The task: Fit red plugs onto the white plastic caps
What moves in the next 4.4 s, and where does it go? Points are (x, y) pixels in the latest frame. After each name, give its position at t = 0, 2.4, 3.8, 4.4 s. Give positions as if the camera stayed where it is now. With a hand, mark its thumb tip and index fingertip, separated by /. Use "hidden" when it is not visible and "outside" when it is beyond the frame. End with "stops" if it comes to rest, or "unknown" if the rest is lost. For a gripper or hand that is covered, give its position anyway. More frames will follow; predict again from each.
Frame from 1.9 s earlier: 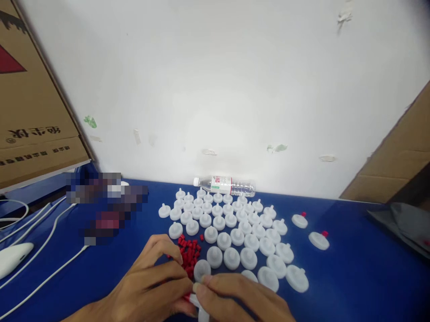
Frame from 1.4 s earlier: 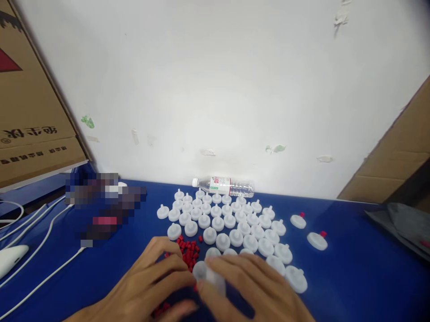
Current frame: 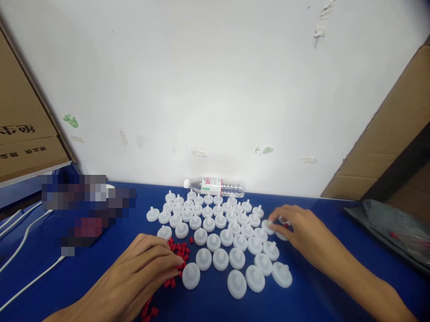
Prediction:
white plastic cap: (267, 226) (232, 254) (271, 222) hidden
left hand: (168, 273)/(184, 266) (166, 271)/(181, 276) (177, 273)/(185, 278) (175, 274)/(184, 281)
right hand: (274, 221)/(271, 222) (232, 256)/(218, 251) (265, 213)/(262, 206) (263, 217)/(256, 207)

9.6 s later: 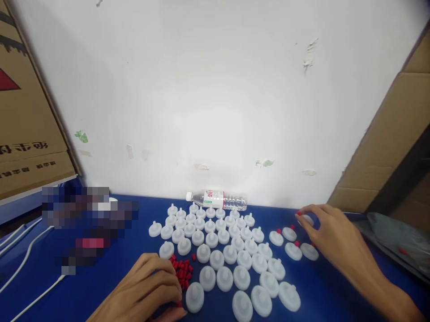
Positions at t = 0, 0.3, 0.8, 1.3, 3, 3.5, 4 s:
white plastic cap: (306, 220) (301, 233) stops
white plastic cap: (290, 296) (290, 296) (290, 296) (296, 285) hidden hidden (242, 257)
left hand: (184, 303)/(184, 301) (178, 301)/(181, 303) (178, 300)/(178, 304) (173, 295)/(179, 299) unknown
right hand: (301, 217)/(301, 216) (304, 227)/(306, 231) (292, 276)/(284, 263) (292, 271)/(290, 273) unknown

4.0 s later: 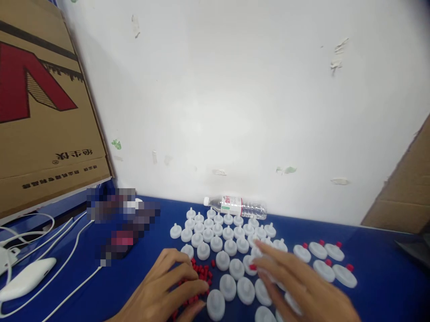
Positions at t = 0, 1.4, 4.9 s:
white plastic cap: (267, 267) (323, 286) (323, 286)
left hand: (203, 293)/(211, 286) (199, 297)/(204, 301) unknown
right hand: (271, 281)/(254, 264) (307, 281)/(304, 276) unknown

